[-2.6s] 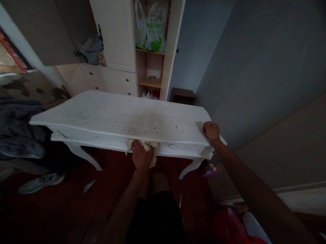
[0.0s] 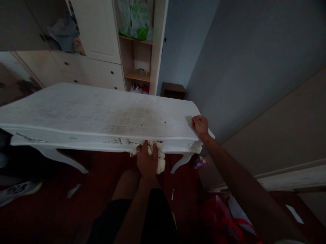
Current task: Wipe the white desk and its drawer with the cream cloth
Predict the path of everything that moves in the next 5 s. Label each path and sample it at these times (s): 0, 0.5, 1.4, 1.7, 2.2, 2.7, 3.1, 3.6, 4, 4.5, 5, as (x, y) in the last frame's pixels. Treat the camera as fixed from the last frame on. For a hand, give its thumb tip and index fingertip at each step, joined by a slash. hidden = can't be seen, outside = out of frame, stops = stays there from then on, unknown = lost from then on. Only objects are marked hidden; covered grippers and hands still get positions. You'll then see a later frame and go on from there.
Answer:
cream cloth: (158, 155) (162, 147) (169, 151) (166, 151) (132, 153) (169, 158) (195, 161) (196, 161) (197, 160) (193, 156) (187, 159)
left hand: (154, 146)/(148, 141) (171, 156)/(166, 142) (176, 164)/(172, 149) (170, 162)/(166, 150) (134, 146)/(124, 141) (165, 150)/(157, 146) (190, 149)/(185, 147) unknown

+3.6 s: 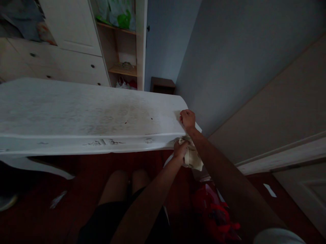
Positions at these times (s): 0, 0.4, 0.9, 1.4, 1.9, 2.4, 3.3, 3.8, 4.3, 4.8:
cream cloth: (184, 155) (185, 155) (182, 151) (176, 154) (151, 148) (157, 151) (109, 165) (142, 165) (168, 169) (136, 109)

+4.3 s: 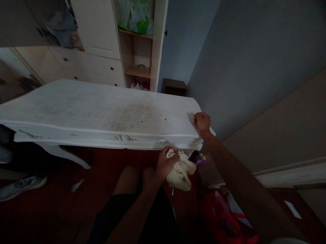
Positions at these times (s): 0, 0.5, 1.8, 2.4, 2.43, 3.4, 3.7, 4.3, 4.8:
cream cloth: (179, 169) (161, 109) (142, 115) (142, 115) (142, 115) (142, 115) (142, 115) (142, 113) (183, 111)
left hand: (178, 156)/(176, 151) (154, 85)/(149, 78) (87, 99)/(98, 107) (98, 106)/(98, 105) (99, 107)/(99, 105) (101, 110)/(103, 108) (100, 109)/(102, 108) stops
right hand: (196, 115)/(194, 117) (196, 115)/(194, 117) (195, 116)/(193, 119) (195, 116)/(193, 120) (194, 116)/(193, 120) (181, 115)/(185, 111) (154, 127)/(157, 97) (150, 122)/(147, 111) (183, 115)/(189, 107)

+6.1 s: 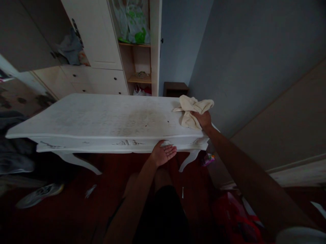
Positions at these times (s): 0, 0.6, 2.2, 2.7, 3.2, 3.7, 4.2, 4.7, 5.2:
cream cloth: (193, 110) (193, 110) (193, 111) (193, 112) (194, 111) (185, 147) (175, 151) (141, 148) (132, 163)
white desk drawer: (162, 143) (164, 144) (170, 164) (172, 175) (173, 174) (169, 178) (166, 179) (171, 177) (172, 177)
left hand: (165, 141)/(172, 144) (164, 142)/(168, 142) (173, 186)/(176, 190) (178, 207)/(179, 211) (176, 209)/(180, 212) (174, 215)/(180, 214) stops
right hand: (191, 112)/(195, 108) (191, 112)/(195, 109) (192, 113)/(196, 108) (192, 112)/(197, 108) (192, 113)/(198, 108) (188, 151)/(189, 140) (178, 150)/(183, 142) (142, 149)/(148, 139) (138, 167)/(132, 154)

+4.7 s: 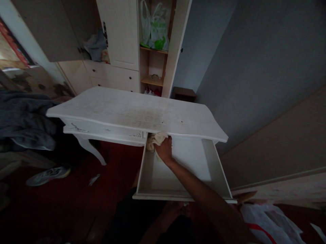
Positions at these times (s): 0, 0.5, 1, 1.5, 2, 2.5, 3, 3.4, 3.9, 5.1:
cream cloth: (156, 141) (149, 153) (147, 188) (178, 180) (196, 157) (191, 148) (154, 148) (152, 164) (151, 177) (149, 151)
white desk drawer: (182, 169) (183, 169) (183, 167) (174, 169) (172, 171) (172, 171) (177, 171) (182, 166) (183, 166) (182, 169)
left hand: (181, 203)/(187, 203) (181, 203)/(187, 205) (182, 203)/(187, 205) (181, 203)/(184, 212) (179, 203)/(182, 211) (180, 202)/(183, 210) (181, 203)/(184, 212) stops
right hand: (156, 143)/(162, 134) (153, 158)/(148, 145) (155, 189)/(144, 187) (189, 190)/(179, 183) (201, 166)/(202, 157) (192, 149)/(192, 143) (156, 152)/(156, 142) (155, 167)/(153, 158) (157, 181)/(151, 174) (152, 149)/(150, 138)

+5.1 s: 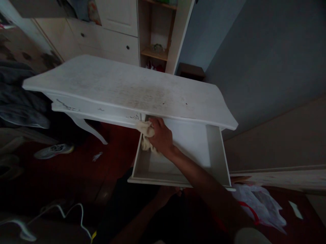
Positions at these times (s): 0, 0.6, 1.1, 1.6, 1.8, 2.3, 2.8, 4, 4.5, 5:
cream cloth: (146, 135) (139, 154) (154, 170) (202, 168) (200, 149) (190, 132) (166, 131) (160, 134) stops
white desk drawer: (181, 155) (181, 154) (174, 155) (168, 155) (168, 156) (171, 155) (174, 155) (179, 156) stops
right hand: (150, 133)/(147, 121) (144, 153)/(137, 147) (160, 177)/(152, 172) (214, 179)/(201, 169) (212, 154)/(202, 149) (195, 134)/(194, 125) (170, 132)/(169, 125) unknown

